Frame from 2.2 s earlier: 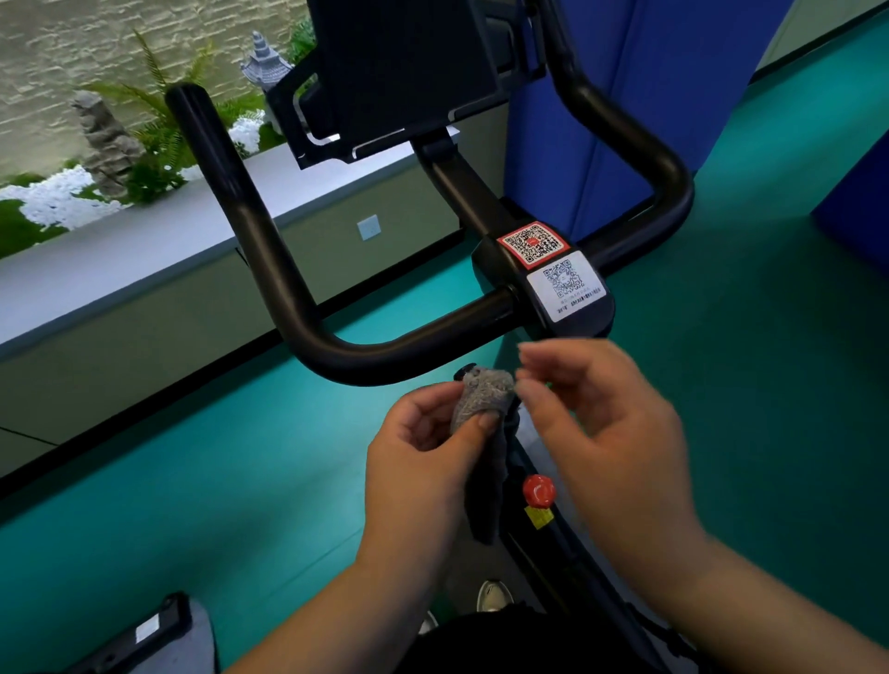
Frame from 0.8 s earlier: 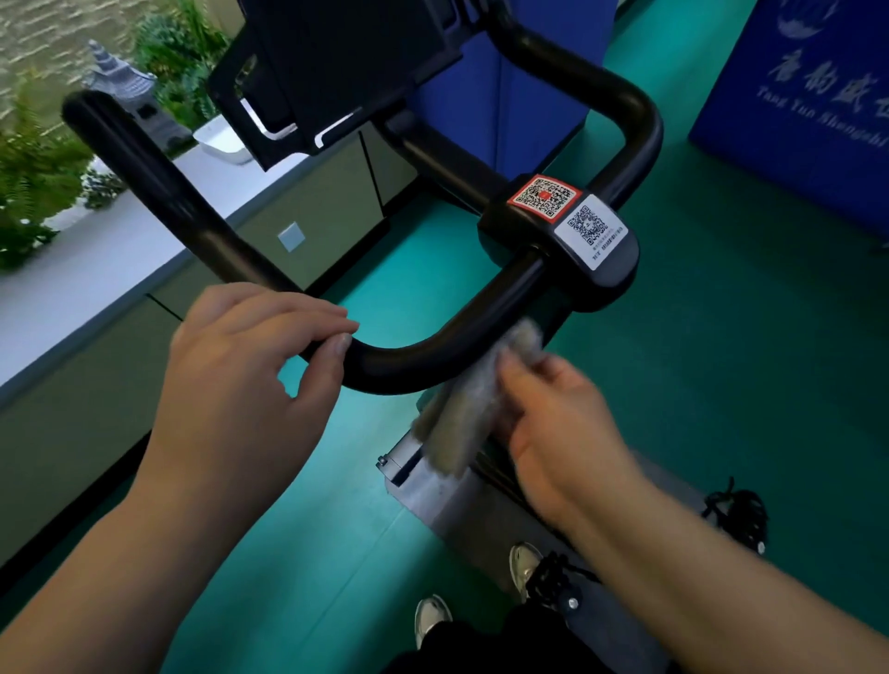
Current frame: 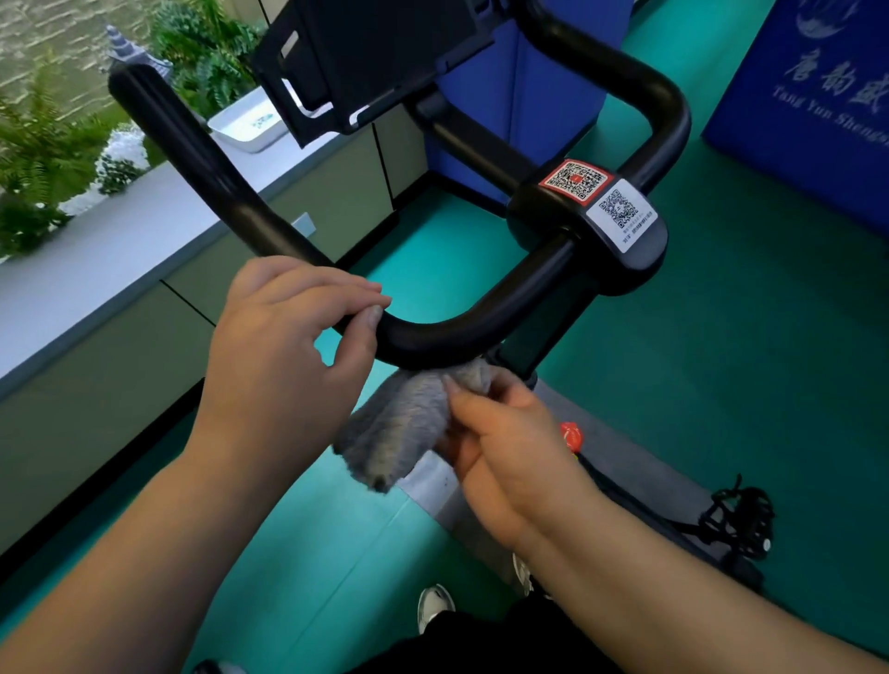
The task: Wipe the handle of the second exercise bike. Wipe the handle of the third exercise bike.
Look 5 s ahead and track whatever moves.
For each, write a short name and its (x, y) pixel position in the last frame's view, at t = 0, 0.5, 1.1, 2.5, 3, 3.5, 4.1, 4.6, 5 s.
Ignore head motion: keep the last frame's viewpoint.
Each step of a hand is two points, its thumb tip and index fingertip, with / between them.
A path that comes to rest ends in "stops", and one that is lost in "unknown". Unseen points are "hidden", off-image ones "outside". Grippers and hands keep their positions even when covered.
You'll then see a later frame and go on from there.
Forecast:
gray cleaning cloth: (407, 418) (395, 414) (572, 229) (202, 319) outside outside hidden hidden hidden
left hand: (373, 301)/(384, 298) (370, 295)/(383, 296) (368, 300)/(383, 299) (215, 481)/(183, 440) outside unknown
right hand: (432, 381)/(437, 365) (414, 388)/(414, 362) (557, 237)/(557, 209) (152, 324)/(136, 302) outside outside unknown

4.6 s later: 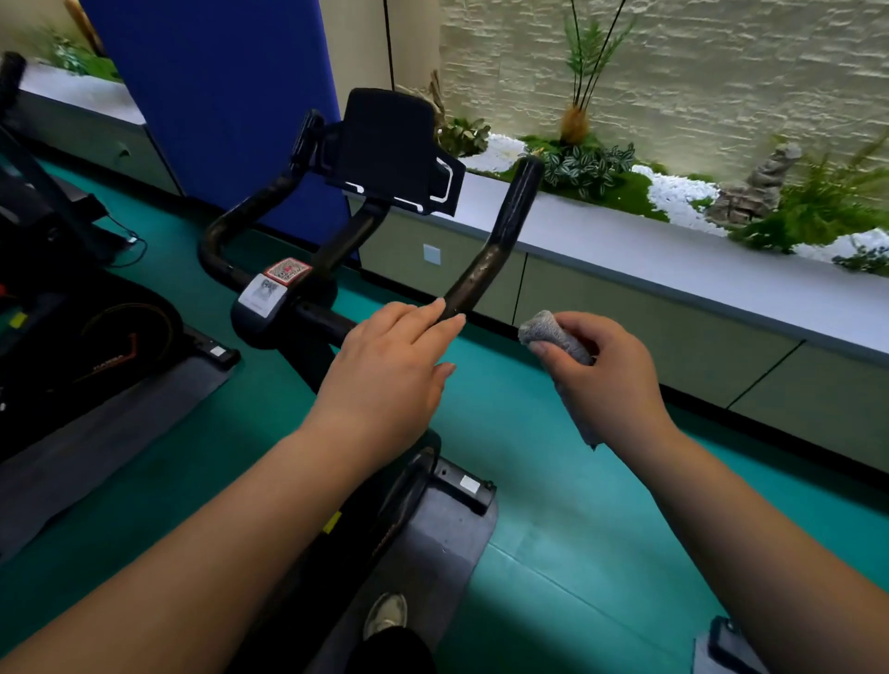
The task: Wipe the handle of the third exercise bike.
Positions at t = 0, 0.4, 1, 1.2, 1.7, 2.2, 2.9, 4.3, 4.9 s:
gray cleaning cloth: (556, 342) (516, 274) (548, 173) (545, 175) (518, 207) (510, 207) (540, 199) (504, 189) (488, 205)
left hand: (444, 365)/(451, 315) (426, 252)/(437, 215) (461, 201)/(474, 160) (463, 202)/(474, 160) (478, 184)/(479, 174) (481, 177)/(464, 188) (485, 176)/(466, 187) (467, 164)/(464, 171) (457, 165)/(465, 163)
right hand: (533, 342)/(538, 324) (498, 271)/(507, 255) (531, 177)/(545, 152) (530, 183)/(540, 149) (520, 213)/(519, 184) (514, 210)/(511, 191) (533, 198)/(547, 171) (505, 191)/(502, 186) (493, 197)/(489, 203)

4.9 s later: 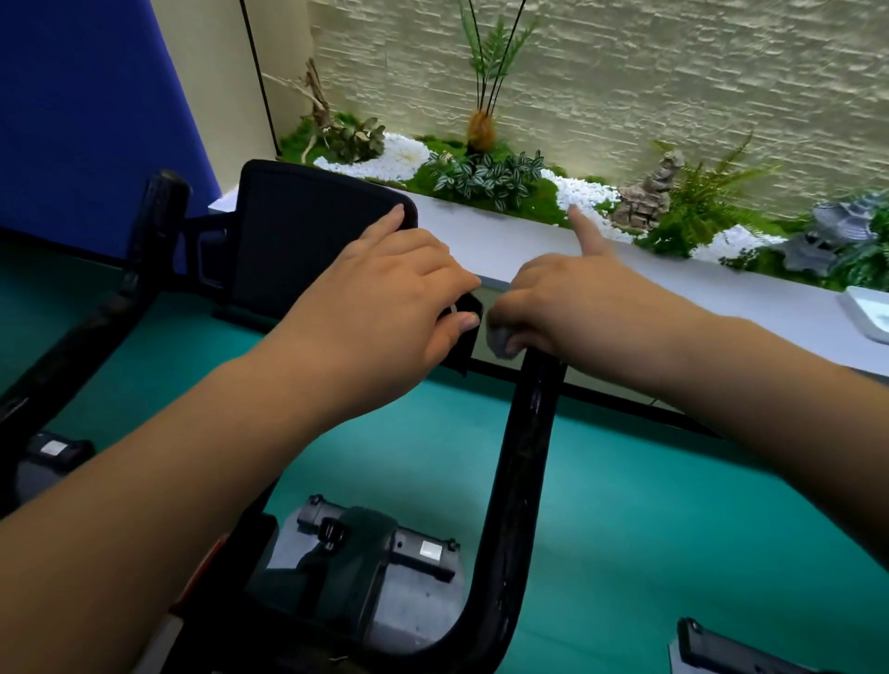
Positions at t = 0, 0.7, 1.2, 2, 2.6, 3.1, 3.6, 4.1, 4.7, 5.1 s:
gray cleaning cloth: (503, 338) (503, 334) (576, 268) (577, 356) (570, 405) (552, 463) (537, 507) (541, 511) (555, 460) (555, 454)
left hand: (477, 311)/(469, 283) (475, 309)/(472, 277) (478, 309)/(472, 283) (480, 307)/(483, 288) (436, 335)/(474, 288) (417, 361)/(473, 292) (407, 390)/(487, 319) (411, 379)/(491, 317) (418, 376)/(491, 316) (419, 372)/(494, 315)
right hand: (511, 327)/(504, 333) (498, 325)/(497, 331) (581, 236)/(553, 244) (590, 305)/(554, 314) (555, 399)/(560, 363) (538, 449)/(532, 418) (517, 486)/(502, 462) (513, 495)/(504, 466) (563, 412)/(559, 414) (569, 402)/(544, 410)

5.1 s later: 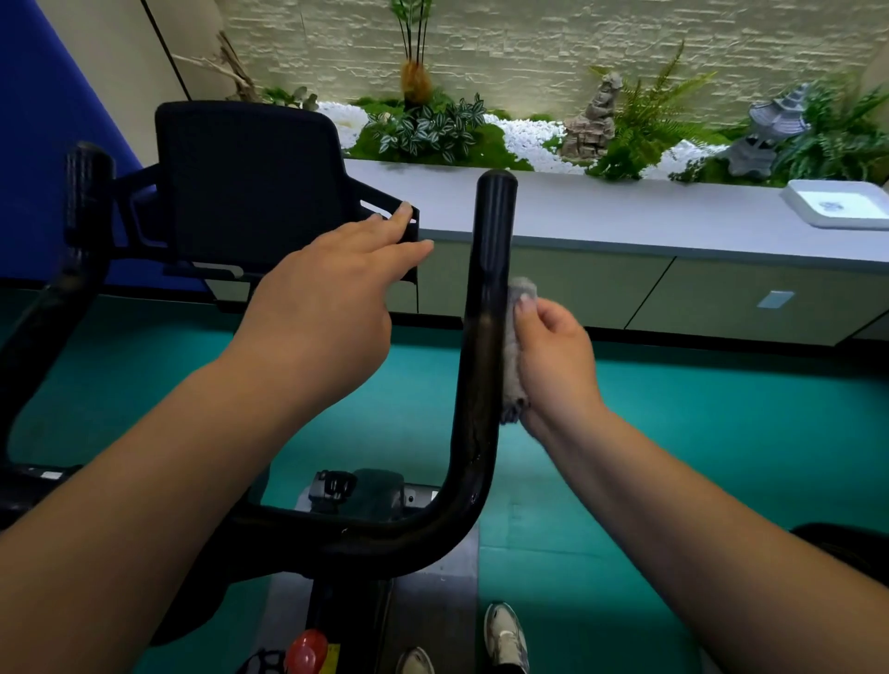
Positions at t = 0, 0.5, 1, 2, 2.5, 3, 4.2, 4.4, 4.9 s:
gray cleaning cloth: (515, 347) (518, 308) (483, 284) (441, 381) (465, 340) (496, 339) (474, 345) (502, 323) (502, 345)
right hand: (519, 298)/(499, 310) (523, 256)/(518, 258) (474, 292)/(469, 263) (430, 370)/(432, 363) (445, 361)/(446, 334) (483, 345)/(501, 308) (475, 365)/(442, 317) (496, 341)/(496, 256) (490, 351)/(491, 338)

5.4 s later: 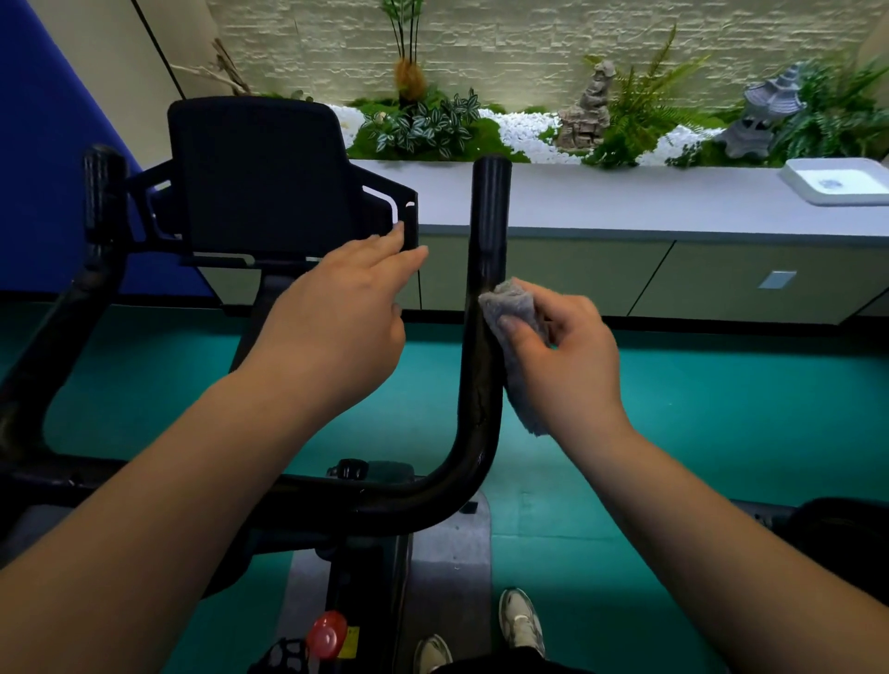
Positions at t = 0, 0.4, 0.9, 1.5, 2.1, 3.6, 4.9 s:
gray cleaning cloth: (515, 333) (518, 357) (510, 368) (486, 413) (482, 365) (500, 429) (425, 416)
left hand: (393, 295)/(423, 227) (395, 304)/(420, 235) (364, 358)/(389, 315) (283, 408)/(302, 367) (275, 426)/(292, 403) (278, 410)/(292, 408) (265, 416)/(283, 419)
right hand: (505, 320)/(503, 279) (502, 322)/(499, 301) (495, 359)/(487, 329) (467, 417)/(455, 382) (467, 367)/(455, 342) (485, 404)/(471, 381) (446, 400)/(457, 406)

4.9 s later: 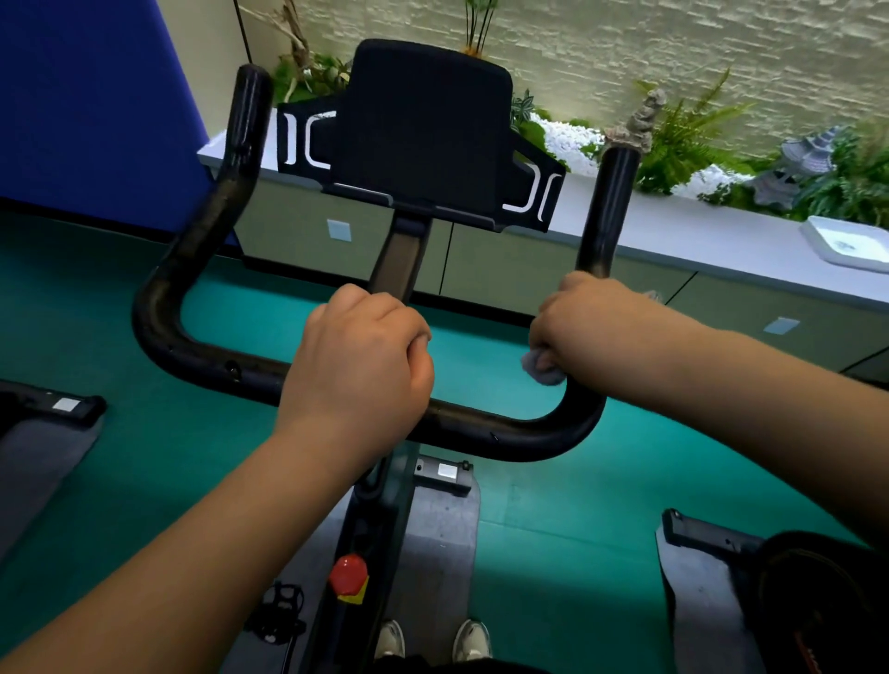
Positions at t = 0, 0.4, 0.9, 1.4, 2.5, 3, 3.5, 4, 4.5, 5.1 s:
gray cleaning cloth: (542, 366) (531, 397) (506, 398) (426, 411) (492, 410) (514, 418) (489, 443) (493, 520) (453, 519) (416, 510)
left hand: (414, 338)/(420, 345) (411, 337)/(417, 347) (360, 322)/(374, 320) (346, 329)/(367, 322) (344, 337)/(369, 324) (344, 334)/(369, 323) (337, 338)/(367, 325) stops
right hand: (563, 354)/(577, 361) (557, 397)/(567, 404) (486, 390)/(493, 398) (423, 421)/(417, 399) (456, 381)/(478, 398) (461, 389)/(490, 410) (470, 462)/(461, 426) (470, 483)/(501, 496) (441, 468)/(483, 496) (400, 463)/(440, 474)

